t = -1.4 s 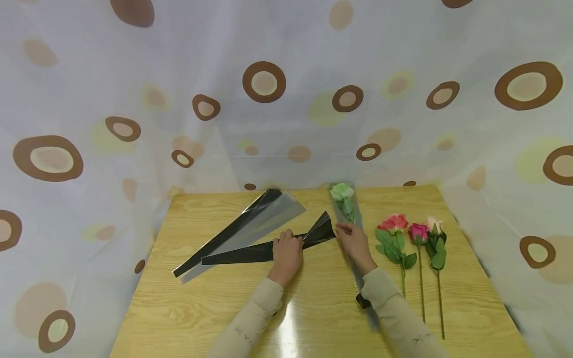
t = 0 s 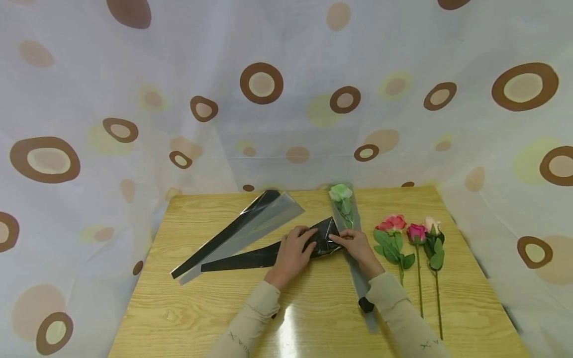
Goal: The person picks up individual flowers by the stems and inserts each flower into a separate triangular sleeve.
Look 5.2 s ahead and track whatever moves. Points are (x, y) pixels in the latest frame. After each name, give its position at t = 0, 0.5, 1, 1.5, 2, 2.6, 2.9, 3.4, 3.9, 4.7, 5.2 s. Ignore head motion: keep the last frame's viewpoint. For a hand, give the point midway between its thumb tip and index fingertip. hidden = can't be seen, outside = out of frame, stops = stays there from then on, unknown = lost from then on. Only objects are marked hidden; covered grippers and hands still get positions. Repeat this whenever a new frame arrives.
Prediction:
black triangular flower sleeve: (271, 256) (281, 265) (288, 267) (286, 268) (287, 267) (258, 258) (259, 257) (267, 254) (268, 256) (269, 260) (269, 260)
left hand: (323, 234) (332, 224) (332, 225) (331, 228) (332, 227) (338, 223) (328, 236) (325, 244) stops
right hand: (337, 235) (334, 240) (333, 241) (333, 238) (335, 231) (330, 236) (335, 235) (334, 239) (332, 241) (334, 240) (357, 230)

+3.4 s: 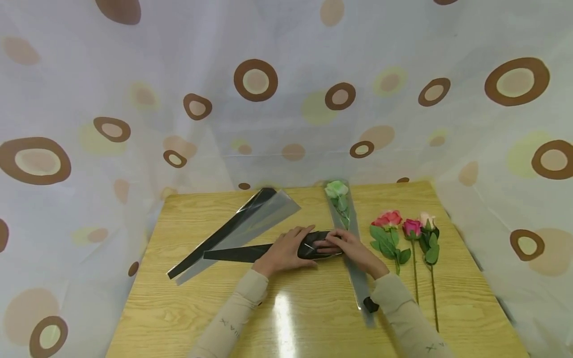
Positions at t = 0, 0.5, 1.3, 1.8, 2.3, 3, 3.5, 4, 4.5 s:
coral pink rose with leafy stem: (395, 247) (395, 247) (395, 247) (395, 247) (395, 247) (395, 248) (391, 243) (386, 224) (384, 205)
right hand: (331, 237) (329, 238) (331, 237) (353, 226) (395, 225) (396, 235) (392, 227) (391, 205) (398, 191)

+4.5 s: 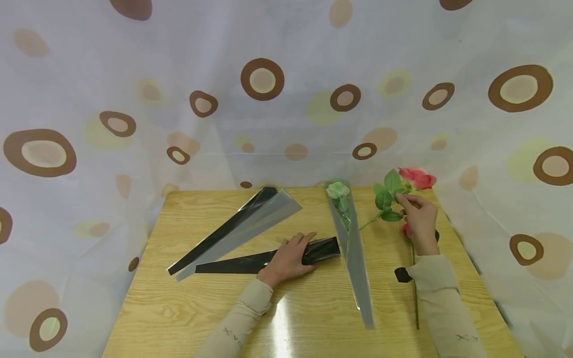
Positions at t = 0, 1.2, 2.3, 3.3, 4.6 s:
coral pink rose with leafy stem: (386, 207) (354, 220) (347, 225) (341, 228) (333, 231)
right hand: (400, 194) (372, 211) (362, 218) (356, 220) (347, 228)

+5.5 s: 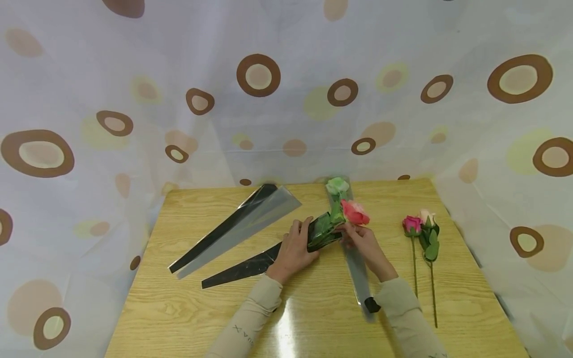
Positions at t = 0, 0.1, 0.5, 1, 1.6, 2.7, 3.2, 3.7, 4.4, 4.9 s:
coral pink rose with leafy stem: (326, 229) (325, 229) (324, 232) (322, 234) (318, 234) (313, 237) (312, 237) (311, 239) stops
left hand: (321, 231) (321, 231) (321, 233) (321, 233) (324, 234) (312, 223) (312, 223) (313, 224) (317, 225) (318, 226)
right hand: (346, 223) (351, 219) (356, 220) (352, 220) (350, 224) (350, 229) (350, 232) (349, 237) stops

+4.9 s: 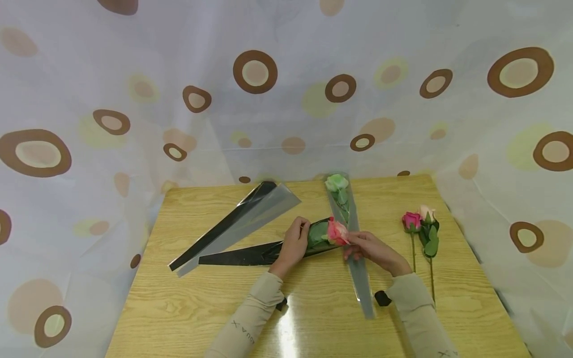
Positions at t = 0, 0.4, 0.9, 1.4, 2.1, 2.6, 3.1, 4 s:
black triangular flower sleeve: (272, 253) (273, 253) (274, 252) (276, 252) (274, 249) (284, 256) (300, 246) (315, 253)
coral pink rose with leafy stem: (310, 241) (309, 242) (307, 243) (304, 245) (304, 241) (313, 243) (324, 227) (314, 217)
left hand: (317, 224) (318, 224) (321, 225) (323, 226) (318, 218) (324, 217) (309, 227) (323, 234)
right hand: (349, 239) (347, 240) (343, 241) (341, 244) (350, 234) (324, 238) (337, 218) (324, 206)

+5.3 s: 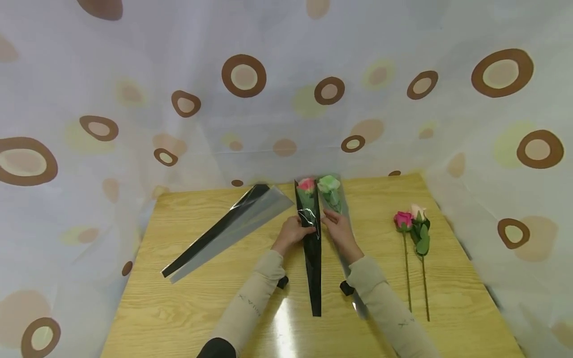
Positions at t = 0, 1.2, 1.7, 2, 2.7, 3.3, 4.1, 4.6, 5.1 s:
gray triangular flower sleeve: (236, 231) (236, 231) (235, 234) (232, 236) (239, 259) (248, 250) (248, 253) (245, 257) (242, 261)
left hand: (315, 224) (313, 227) (268, 222) (265, 222) (273, 245) (295, 238) (300, 235) (301, 236) (305, 240)
right hand: (328, 212) (322, 224) (318, 226) (317, 224) (311, 224) (308, 235) (311, 231) (307, 232) (305, 241)

